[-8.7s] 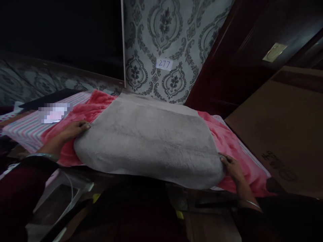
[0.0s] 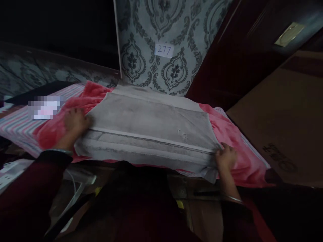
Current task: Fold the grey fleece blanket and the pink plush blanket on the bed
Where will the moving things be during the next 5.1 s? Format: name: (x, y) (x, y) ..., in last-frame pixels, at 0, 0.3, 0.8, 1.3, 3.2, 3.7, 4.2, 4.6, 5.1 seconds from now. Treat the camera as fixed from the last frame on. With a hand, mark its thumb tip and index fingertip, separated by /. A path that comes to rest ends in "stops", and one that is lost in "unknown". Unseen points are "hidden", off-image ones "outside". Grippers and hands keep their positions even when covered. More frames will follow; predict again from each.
left hand: (95, 117)/(91, 112) (148, 132)/(150, 124) (149, 137)/(152, 129) (150, 131)/(151, 128) (121, 104)/(120, 99) (121, 105)/(119, 101) (96, 110)/(93, 109) (128, 133)/(128, 126) (119, 131)/(123, 127)
right hand: (214, 147)/(215, 142) (178, 138)/(177, 131) (176, 138)/(175, 131) (172, 128)/(171, 122) unknown

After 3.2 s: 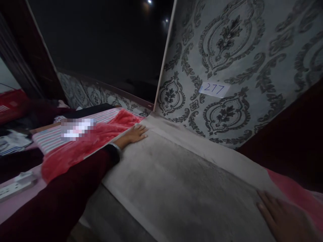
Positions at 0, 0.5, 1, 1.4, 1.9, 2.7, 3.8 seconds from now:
left hand: (147, 136)/(148, 130) (145, 139)/(146, 132) (114, 142)/(116, 137) (131, 206)/(142, 177) (124, 187)/(135, 175) (142, 187)/(149, 170) unknown

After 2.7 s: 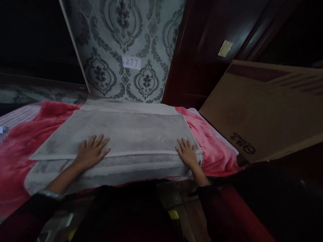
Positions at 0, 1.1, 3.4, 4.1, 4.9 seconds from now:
grey fleece blanket: (124, 133) (124, 133) (138, 135) (150, 134) (144, 135)
right hand: (177, 147)/(177, 140) (177, 120)/(179, 117) (167, 138)/(167, 133) (167, 136)/(167, 132) (152, 132)/(149, 126)

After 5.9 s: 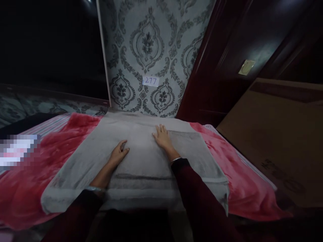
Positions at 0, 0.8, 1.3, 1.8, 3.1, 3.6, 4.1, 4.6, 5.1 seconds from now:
grey fleece blanket: (160, 153) (160, 153) (160, 153) (163, 152) (151, 150) (158, 151) (156, 152) stops
left hand: (130, 148)/(127, 141) (129, 147)/(128, 141) (130, 147)/(128, 140) (130, 147)/(129, 140) (125, 145)/(126, 141) (152, 133)/(148, 128) (143, 134)/(146, 130) (155, 131)/(155, 124) (156, 138)/(152, 131)
right hand: (154, 135)/(157, 128) (184, 152)/(185, 145) (223, 185)/(224, 184) (220, 176)/(224, 180) (152, 160)/(146, 152) (156, 170)/(147, 158) (152, 170)/(141, 161) (162, 142)/(159, 135) (160, 138)/(160, 132)

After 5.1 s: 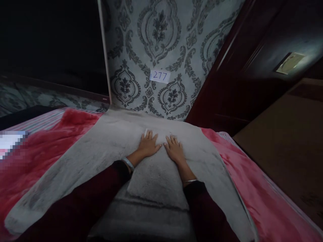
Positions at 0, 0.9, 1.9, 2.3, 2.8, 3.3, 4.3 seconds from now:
grey fleece blanket: (157, 168) (157, 168) (158, 164) (128, 186) (125, 186) (135, 163) (131, 167)
left hand: (161, 145)/(156, 135) (133, 187)/(137, 171) unknown
right hand: (165, 144)/(166, 137) (180, 188)/(182, 173) (183, 188)/(186, 168) (174, 184)/(170, 175) (151, 141)/(152, 141) (166, 146)/(167, 144) (165, 146)/(165, 146)

